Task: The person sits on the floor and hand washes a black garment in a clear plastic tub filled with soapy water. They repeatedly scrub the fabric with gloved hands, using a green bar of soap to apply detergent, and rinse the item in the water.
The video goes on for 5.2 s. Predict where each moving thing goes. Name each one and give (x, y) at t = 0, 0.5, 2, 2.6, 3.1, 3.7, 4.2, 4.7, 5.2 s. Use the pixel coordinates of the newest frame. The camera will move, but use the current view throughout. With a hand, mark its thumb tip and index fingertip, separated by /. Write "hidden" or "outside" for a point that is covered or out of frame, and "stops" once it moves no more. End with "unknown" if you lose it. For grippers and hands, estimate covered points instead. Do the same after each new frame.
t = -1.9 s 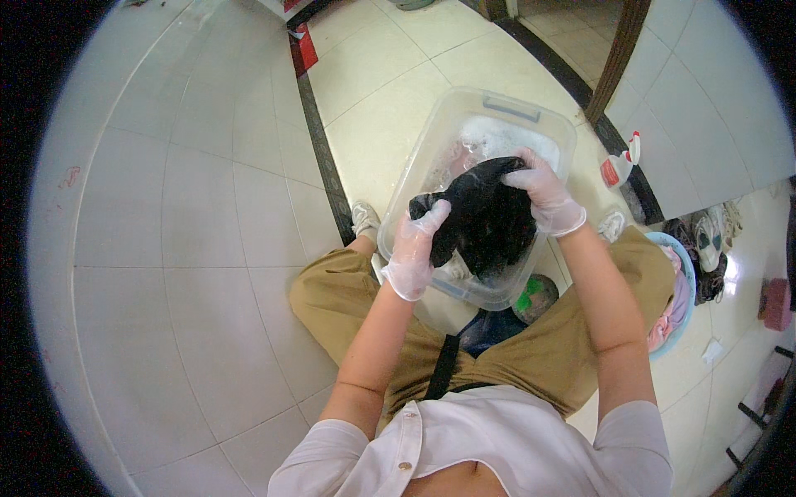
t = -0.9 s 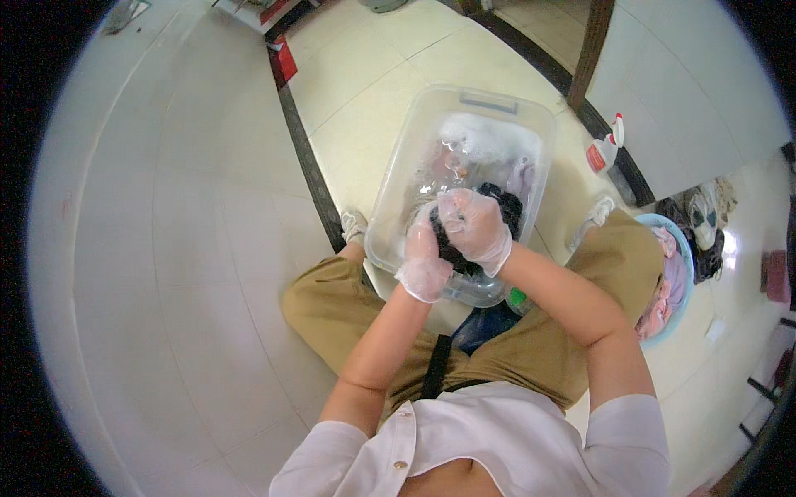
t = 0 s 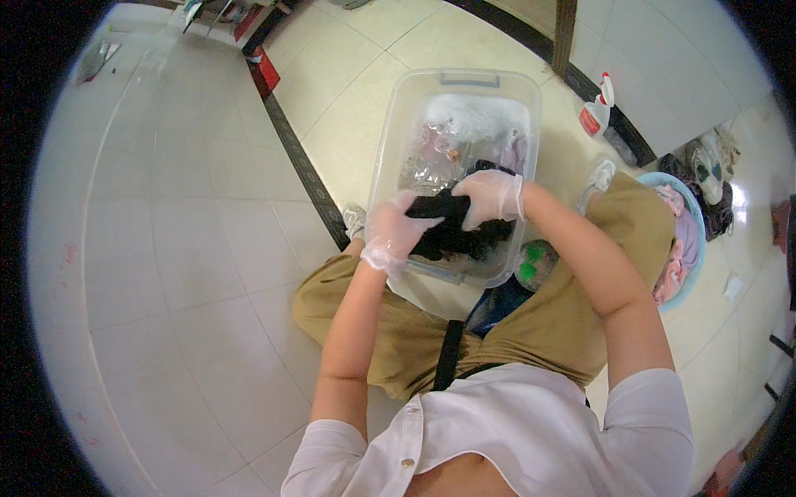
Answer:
black garment: (453, 226) (458, 224) (442, 211) (449, 215) (442, 213) (437, 214) (444, 209) (433, 213) (422, 213)
left hand: (437, 224)/(420, 201) (452, 231)/(435, 197) (383, 223)/(386, 220) (382, 222)/(393, 222) (378, 227)/(389, 224) (381, 237)/(380, 242) (374, 254)/(384, 249) (366, 260)/(372, 257) (358, 254)/(364, 251)
right hand: (468, 227)/(461, 206) (447, 204)/(424, 189) (538, 261)/(543, 263) (507, 276)/(521, 274) (499, 276)/(505, 272) (569, 237)/(574, 238) (380, 261)/(374, 243) (379, 265)/(366, 250) (391, 256)/(376, 234)

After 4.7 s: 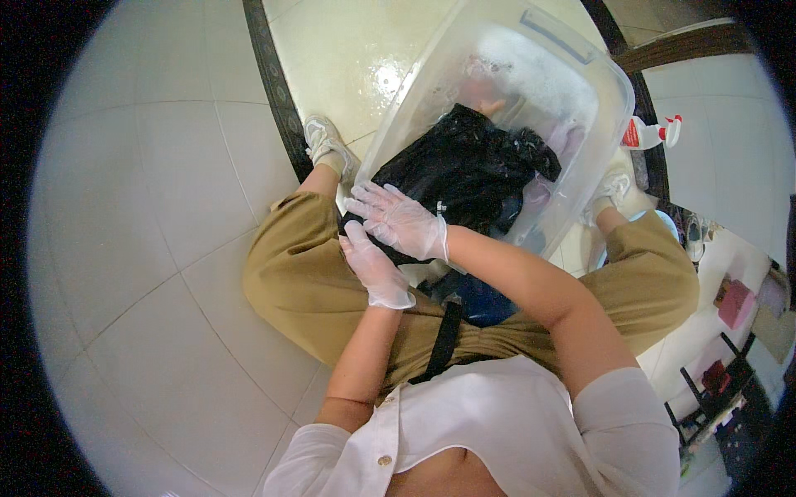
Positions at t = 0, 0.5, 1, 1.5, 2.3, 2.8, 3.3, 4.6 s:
black garment: (454, 176) (456, 185) (418, 206) (430, 204) (445, 200) (438, 204) (464, 205) (447, 223)
left hand: (352, 222)/(353, 211) (354, 227)/(355, 213) (347, 226)/(353, 211) (366, 228)/(363, 212) (341, 238)/(347, 222) (340, 244)/(358, 215) (340, 242)/(363, 213) (509, 245)/(525, 216)
right hand: (367, 231)/(349, 203) (383, 217)/(368, 184) (422, 181)/(412, 156) (422, 180)/(415, 173) (398, 225)/(376, 210) (402, 242)/(387, 222) (380, 257)/(363, 218) (399, 176)/(403, 163)

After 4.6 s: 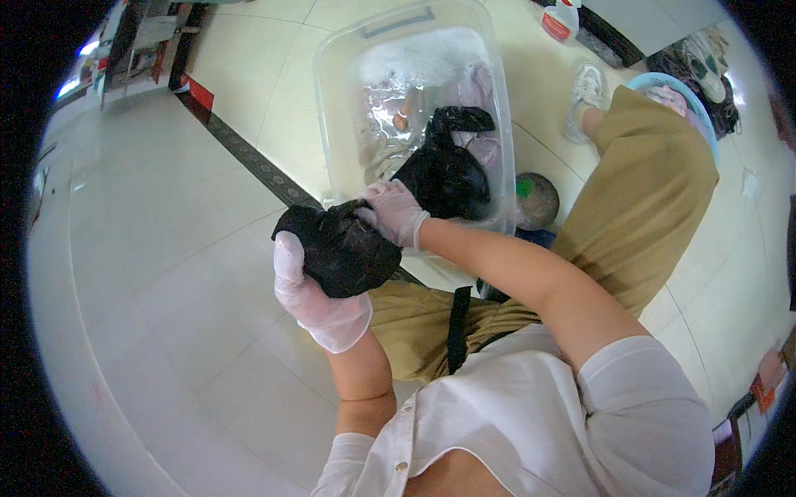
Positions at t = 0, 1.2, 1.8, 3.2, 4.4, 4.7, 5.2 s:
black garment: (373, 230) (403, 202) (377, 217) (408, 188) (388, 218) (379, 217) (395, 231)
green bar of soap: hidden (531, 187) (525, 225) stops
left hand: (283, 243)/(309, 216) (341, 204)/(336, 199) (284, 242)/(280, 230) (392, 208)/(380, 185) (279, 222)/(316, 210) (316, 207)/(300, 195) (359, 173)/(382, 157)
right hand: (362, 211)/(364, 199) (537, 166)/(536, 169) (425, 177)/(407, 160) (419, 172)/(410, 144) (409, 182)/(403, 176) (422, 181)/(399, 149) (376, 220)/(367, 206)

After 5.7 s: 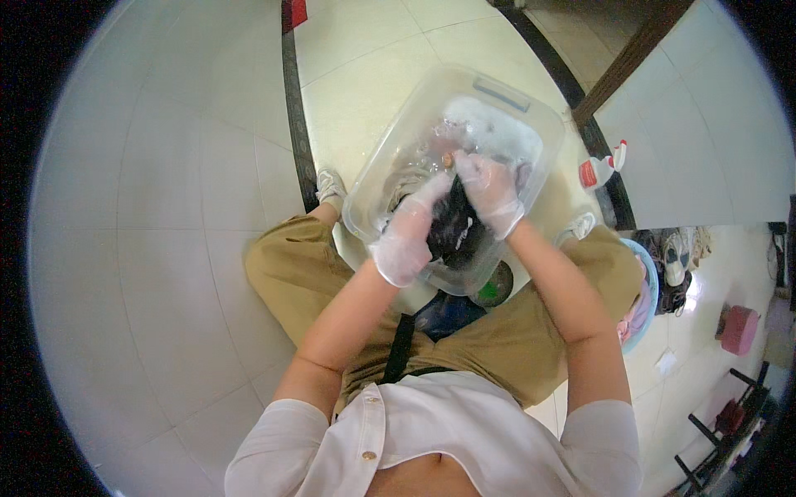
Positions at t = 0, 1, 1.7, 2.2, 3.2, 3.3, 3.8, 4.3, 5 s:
black garment: (454, 227) (469, 201) (440, 208) (470, 205) (448, 231) (444, 229) (437, 192) (446, 199) (478, 200)
left hand: (442, 180)/(463, 176) (430, 183)/(446, 179) (407, 174)/(404, 170) (425, 190)/(445, 176) (445, 226)/(434, 201) (432, 204)/(432, 198) (381, 172)/(382, 169) (396, 180)/(385, 163) (424, 209)/(444, 210)
right hand: (456, 164)/(461, 173) (413, 204)/(425, 207) (459, 194)/(455, 180) (422, 192)/(428, 181) (430, 193)/(433, 185) (444, 215)/(440, 179) (482, 156)/(476, 149) (498, 164)/(493, 151) (412, 221)/(426, 226)

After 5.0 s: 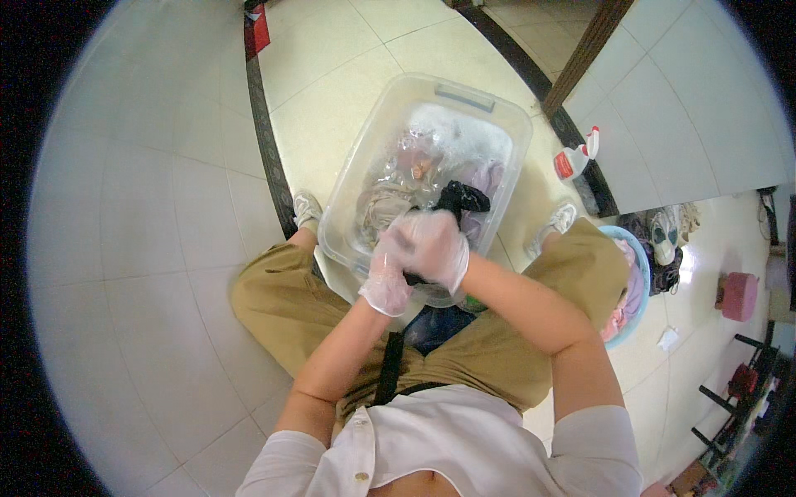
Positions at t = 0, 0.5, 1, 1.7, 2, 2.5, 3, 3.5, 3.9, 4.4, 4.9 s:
black garment: (450, 209) (432, 224) (435, 227) (437, 220) (430, 242) (428, 237) (441, 225) (425, 248) (431, 224) (432, 244) (424, 240)
left hand: (397, 225)/(419, 223) (409, 188)/(397, 174) (415, 214)/(406, 198) (399, 195)/(412, 195) (419, 200)/(425, 201) (419, 201)/(419, 210) (432, 202)/(421, 205) (425, 260)/(431, 235) (404, 244)/(404, 220) (426, 215)/(437, 212) (392, 204)/(395, 202)
right hand: (384, 239)/(400, 242) (458, 173)/(470, 164) (455, 169)/(467, 162) (388, 197)/(392, 204) (432, 187)/(426, 189) (398, 242)/(409, 238) (379, 256)/(380, 251) (455, 259)/(436, 209) (468, 185)/(463, 160) (433, 200)/(438, 204) (436, 221)/(432, 217)

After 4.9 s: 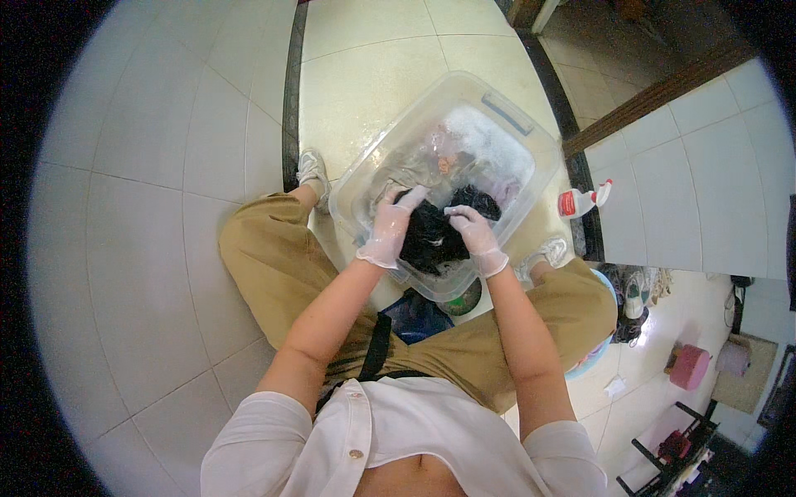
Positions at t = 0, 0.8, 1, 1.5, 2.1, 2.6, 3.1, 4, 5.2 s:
black garment: (435, 234) (419, 225) (421, 223) (428, 222) (433, 229) (431, 233) (426, 232) (421, 217) (446, 232)
left hand: (420, 190)/(420, 189) (393, 181)/(385, 175) (401, 197)/(384, 169) (400, 213)/(390, 170) (392, 224)/(388, 202) (400, 228)/(397, 212) (407, 230)/(404, 214) (382, 162)/(391, 172) (423, 185)/(442, 193)
right hand: (451, 219)/(447, 214) (445, 228)/(457, 215) (451, 224)/(462, 208) (471, 217)/(477, 193) (481, 223)/(475, 201) (471, 235)/(466, 225) (440, 245)/(455, 208) (473, 210)/(471, 194) (429, 191)/(428, 197)

